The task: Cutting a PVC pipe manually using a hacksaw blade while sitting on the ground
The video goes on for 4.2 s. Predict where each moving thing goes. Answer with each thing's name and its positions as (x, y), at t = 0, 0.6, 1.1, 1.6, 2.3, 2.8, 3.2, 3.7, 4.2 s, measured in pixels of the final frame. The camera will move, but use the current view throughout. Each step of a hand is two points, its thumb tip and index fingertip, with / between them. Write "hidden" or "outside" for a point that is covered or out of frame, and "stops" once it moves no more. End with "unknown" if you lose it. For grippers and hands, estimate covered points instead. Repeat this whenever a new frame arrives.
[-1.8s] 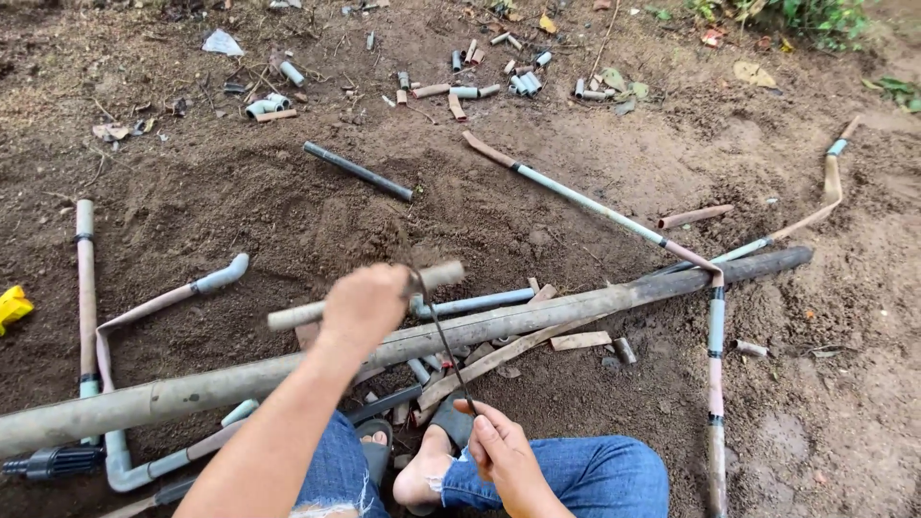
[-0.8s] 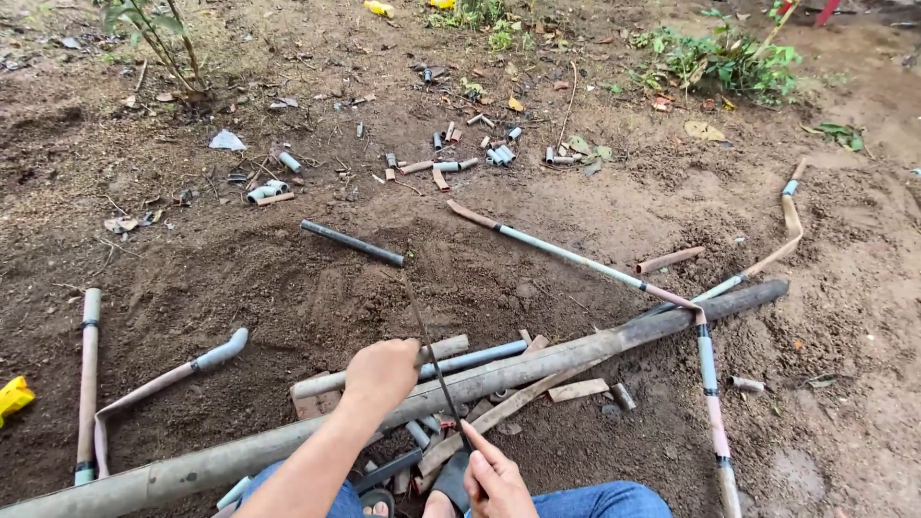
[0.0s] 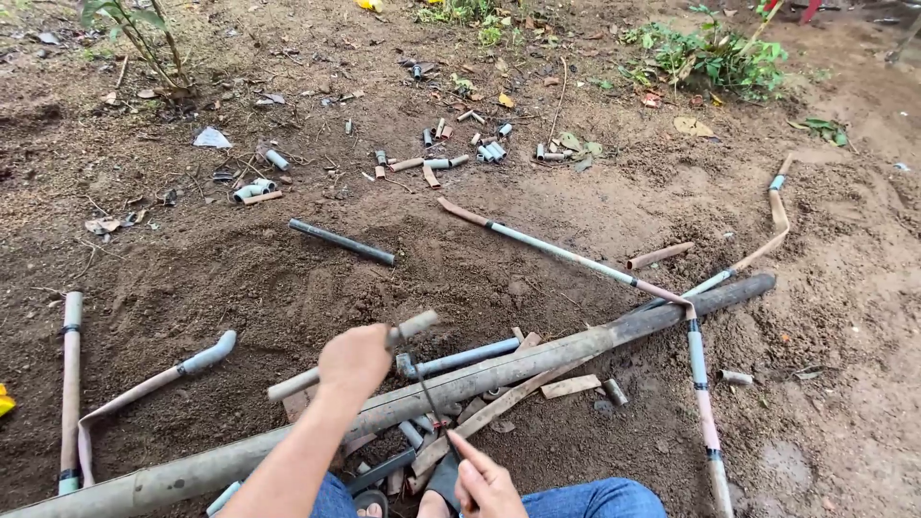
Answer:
short grey PVC pipe: (354, 355) (355, 358) (329, 353) (368, 365) (370, 369) stops
hacksaw blade with black taped grip: (426, 394) (425, 390) (415, 401) (428, 372) (430, 382) (436, 395) (439, 399) (436, 396) (439, 389)
left hand: (382, 339)/(377, 351) (383, 342)/(377, 356) (364, 333)/(353, 350) (397, 363)/(390, 363) (395, 367)/(388, 372) (406, 387)/(402, 369) (436, 396)/(405, 368) (407, 364)/(388, 379) (395, 364)/(391, 371)

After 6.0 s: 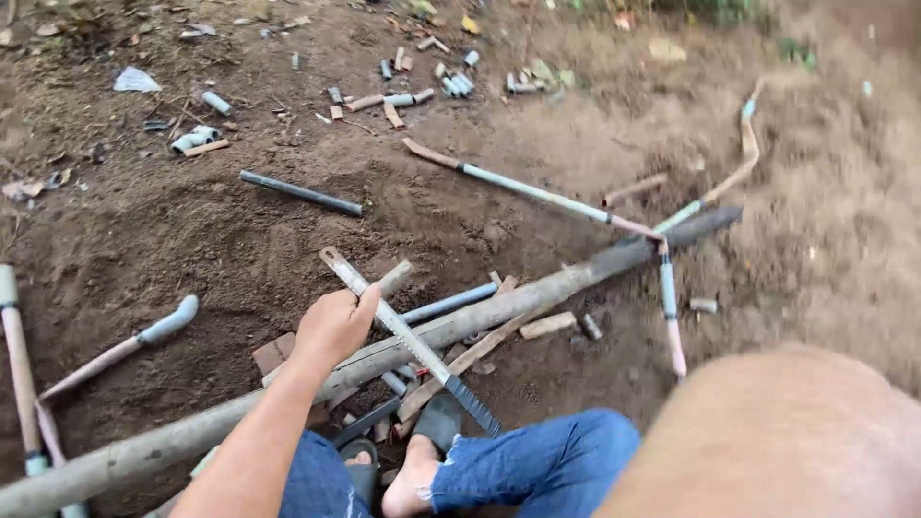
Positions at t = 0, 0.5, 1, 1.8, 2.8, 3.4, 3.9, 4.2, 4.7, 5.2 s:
short grey PVC pipe: (337, 325) (336, 326) (332, 326) (346, 334) (341, 326) (333, 330) (315, 324) (336, 328) (356, 333) (354, 324)
left hand: (374, 289)/(359, 321) (371, 288)/(358, 322) (369, 290)/(353, 321) (383, 300)/(367, 331) (373, 318)/(361, 322) (359, 327)/(353, 326) (343, 312)/(339, 322) (369, 326)/(362, 325) (387, 324)/(374, 331) (390, 321)/(376, 318)

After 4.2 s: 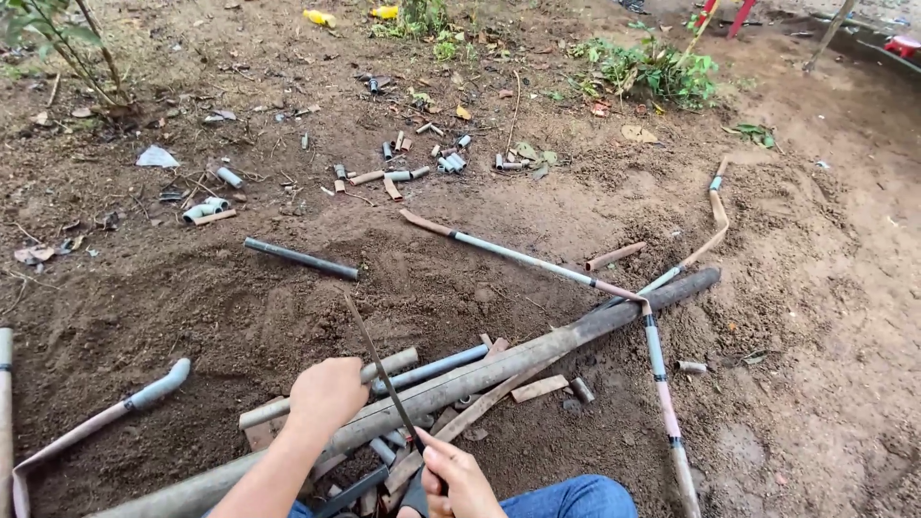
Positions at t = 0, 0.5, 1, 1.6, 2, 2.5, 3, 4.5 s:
short grey PVC pipe: (328, 388) (347, 394) (346, 385) (342, 381) (349, 381) (333, 381) (342, 379) (324, 373)
hacksaw blade with black taped grip: (391, 391) (399, 391) (409, 395) (413, 403) (404, 382) (407, 407) (404, 406) (400, 393)
left hand: (361, 386)/(353, 386) (378, 385)/(365, 392) (381, 382)/(367, 379) (376, 375)/(362, 382) (385, 379)/(368, 380) (362, 358)/(347, 373) (373, 367)/(356, 378) (361, 361)/(345, 357)
right hand: (432, 452)/(418, 431) (437, 452)/(424, 428) (448, 456)/(435, 434) (443, 457)/(431, 432) (442, 450)/(432, 423) (437, 454)/(424, 430) (434, 458)/(422, 430) (449, 472)/(436, 442)

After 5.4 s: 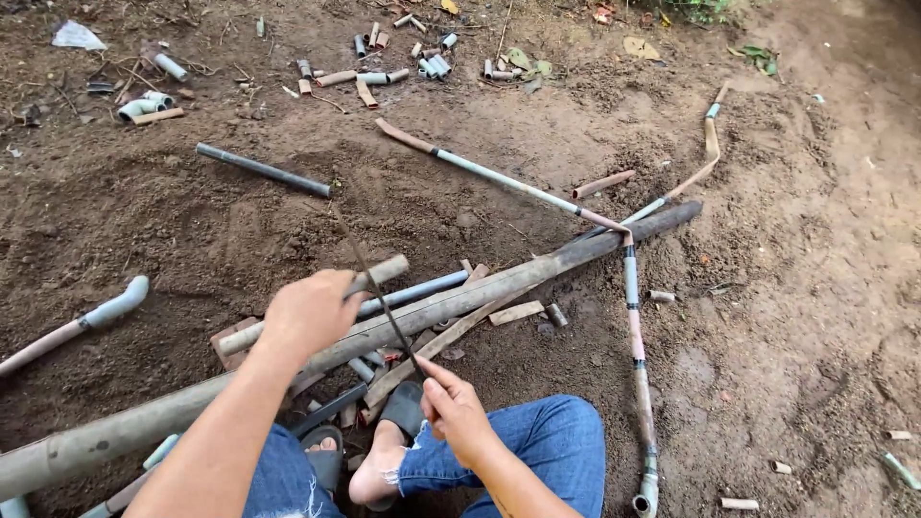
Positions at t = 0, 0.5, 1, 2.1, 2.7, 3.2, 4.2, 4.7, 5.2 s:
short grey PVC pipe: (314, 305) (283, 298) (283, 299) (298, 302) (293, 306) (332, 327) (315, 316) (301, 307) (286, 305)
hacksaw blade with black taped grip: (389, 314) (381, 335) (384, 341) (380, 317) (381, 338) (387, 312) (380, 319) (378, 334) (378, 342)
left hand: (353, 296)/(342, 292) (329, 276)/(312, 290) (329, 283)/(317, 290) (344, 287)/(321, 296) (344, 294)/(323, 304) (357, 315)/(345, 317) (346, 309)/(335, 310) (330, 293)/(319, 300) (318, 290)/(309, 300)
right hand: (426, 385)/(414, 359) (427, 401)/(413, 376) (422, 399)/(409, 372) (427, 393)/(414, 369) (423, 401)/(410, 372) (421, 384)/(409, 358) (417, 392)/(405, 364) (417, 400)/(404, 373) (421, 404)/(407, 379)

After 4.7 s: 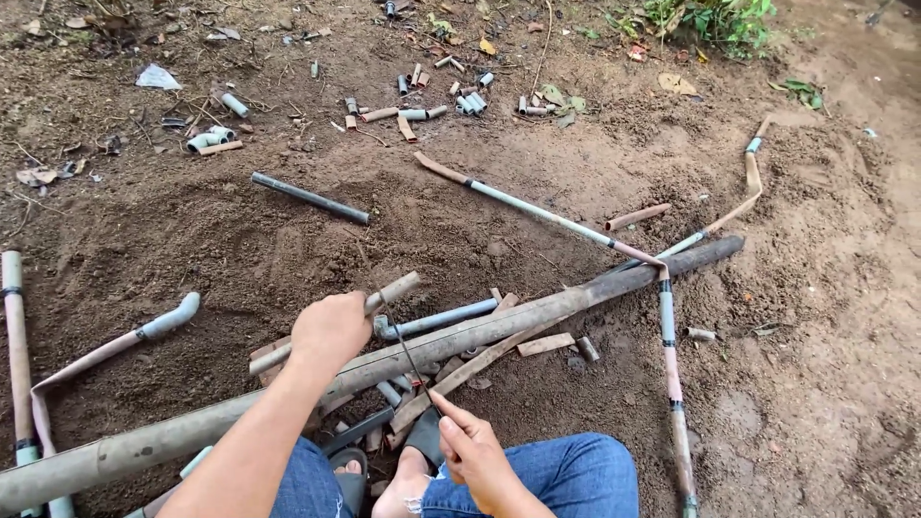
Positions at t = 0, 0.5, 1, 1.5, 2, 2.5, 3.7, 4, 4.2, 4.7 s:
short grey PVC pipe: (335, 324) (322, 321) (337, 327) (307, 315) (332, 328) (341, 324) (349, 298) (348, 302) (359, 306) (338, 301)
hacksaw blade with black taped grip: (407, 353) (406, 360) (411, 352) (398, 357) (409, 355) (409, 343) (440, 303) (413, 307) (418, 307) (420, 333)
left hand: (363, 311)/(353, 317) (352, 308)/(343, 317) (366, 321)/(355, 326) (349, 302)/(331, 318) (361, 316)/(346, 328) (373, 322)/(363, 321) (378, 295)/(378, 272) (378, 295)/(376, 275) (386, 297)/(381, 288) (379, 284)/(372, 289)
right hand: (443, 420)/(431, 392) (446, 424)/(434, 398) (446, 416)/(433, 389) (448, 427)/(431, 402) (447, 418)/(433, 392) (442, 402)/(431, 375) (458, 408)/(462, 366) (449, 405)/(447, 368) (448, 393)/(444, 357) (445, 404)/(445, 366)

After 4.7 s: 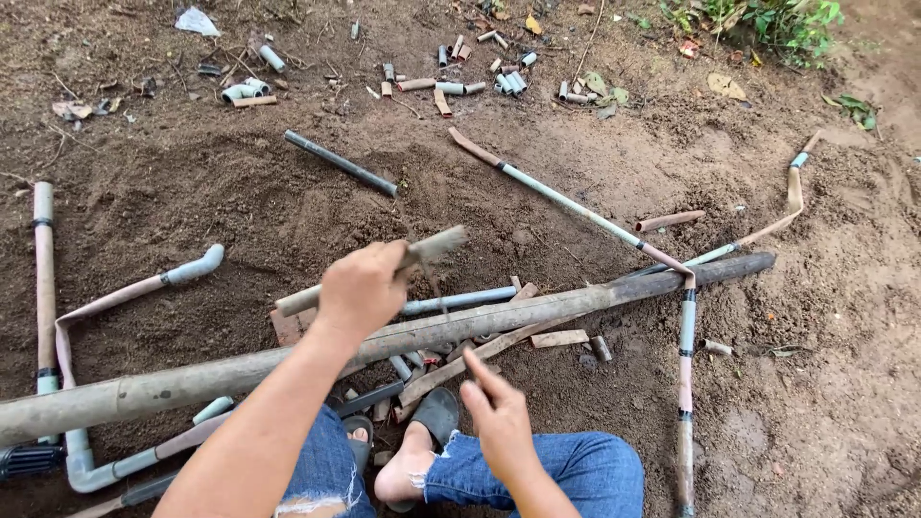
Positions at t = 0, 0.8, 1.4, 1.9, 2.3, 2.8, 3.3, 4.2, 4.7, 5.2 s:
short grey PVC pipe: (371, 270) (383, 293) (376, 295) (347, 282) (366, 288) (394, 305) (400, 302) (356, 273) (376, 277) (369, 278)
hacksaw blade with black taped grip: (448, 312) (446, 315) (444, 324) (429, 324) (446, 328) (443, 292) (449, 286) (437, 316) (450, 315) (440, 313)
left hand: (413, 258)/(406, 262) (412, 285)/(404, 279) (410, 280)/(393, 283) (400, 274)/(372, 280) (404, 278)/(382, 285) (431, 305)/(410, 297) (436, 298)/(420, 289) (395, 259)/(382, 262) (405, 265)/(396, 263) (392, 263)/(383, 260)
right hand: (465, 386)/(467, 348) (460, 384)/(454, 351) (463, 386)/(457, 356) (462, 391)/(453, 364) (475, 390)/(466, 364) (475, 375)/(466, 348) (475, 371)/(467, 342) (469, 388)/(462, 354) stops

